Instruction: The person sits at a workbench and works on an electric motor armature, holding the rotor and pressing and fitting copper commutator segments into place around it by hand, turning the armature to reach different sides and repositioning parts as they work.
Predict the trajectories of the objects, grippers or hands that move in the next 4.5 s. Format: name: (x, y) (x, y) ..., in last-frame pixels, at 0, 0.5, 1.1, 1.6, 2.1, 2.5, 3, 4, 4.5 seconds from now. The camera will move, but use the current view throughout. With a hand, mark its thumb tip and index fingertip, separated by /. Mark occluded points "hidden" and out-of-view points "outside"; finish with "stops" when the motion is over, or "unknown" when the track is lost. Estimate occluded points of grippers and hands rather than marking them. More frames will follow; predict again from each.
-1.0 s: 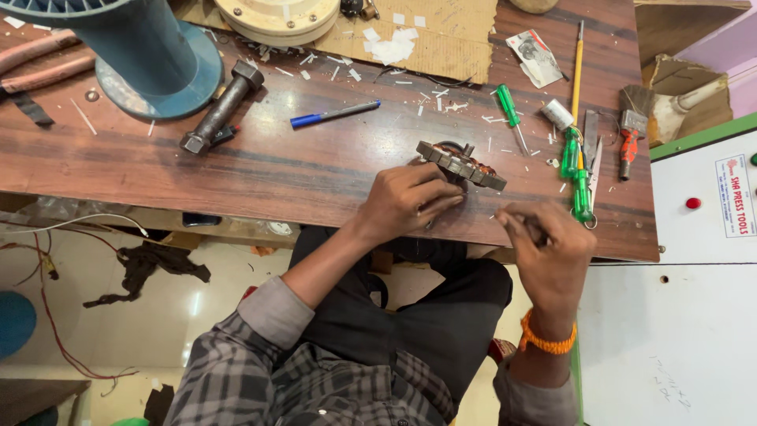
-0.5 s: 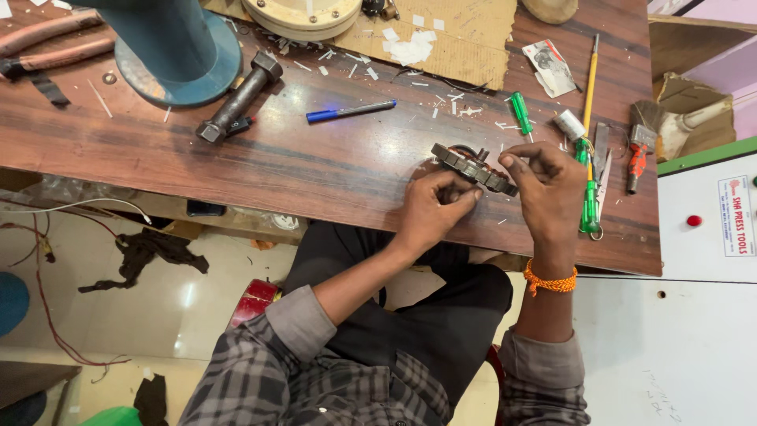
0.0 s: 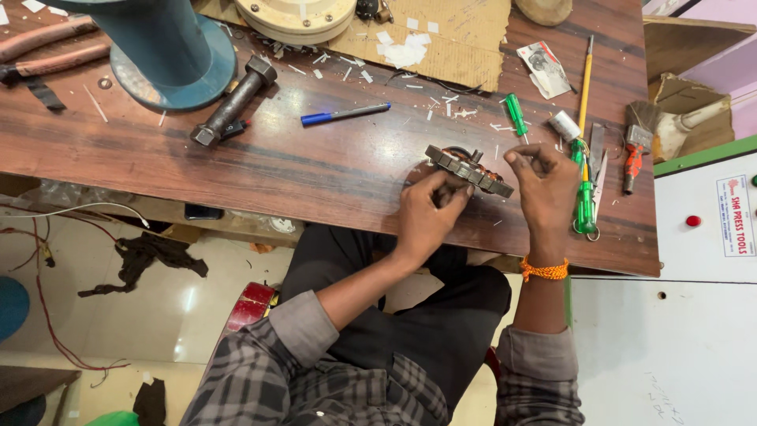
left hand: (467, 190)/(463, 187) (474, 192)/(513, 158) (458, 211)/(468, 195) (466, 193)/(459, 192) (482, 197)/(523, 168) (475, 194)/(511, 159) (463, 203)/(468, 191) (476, 202)/(530, 174) (471, 192)/(502, 161)
right hand: (509, 157)/(515, 155) (542, 212)/(540, 207) (472, 229)/(476, 223) (499, 162)/(504, 158) (530, 188)/(532, 191) (486, 218)/(490, 214) (488, 229)/(494, 219) (532, 195)/(536, 197) (495, 214)/(500, 212)

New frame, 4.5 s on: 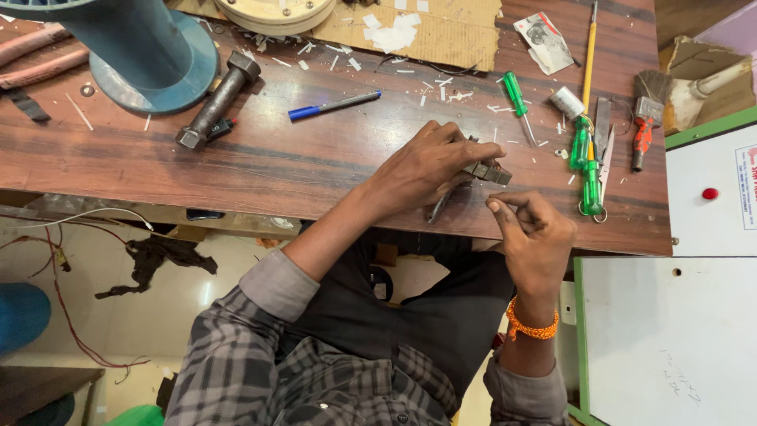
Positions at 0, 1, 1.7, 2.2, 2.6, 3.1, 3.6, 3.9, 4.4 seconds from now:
left hand: (468, 179)/(499, 146) (465, 191)/(457, 188) (473, 184)/(517, 160) (463, 186)/(501, 159) (454, 203)/(468, 185) (448, 208)/(469, 190) (455, 200)/(451, 193) (458, 184)/(448, 183) (468, 192)/(499, 166)
right hand: (494, 201)/(499, 199) (495, 189)/(499, 181) (527, 166)/(527, 166) (469, 203)/(472, 200) (466, 212)/(470, 208) (451, 237)/(456, 225) (485, 190)/(490, 180) (490, 145)/(494, 138) (524, 166)/(524, 165)

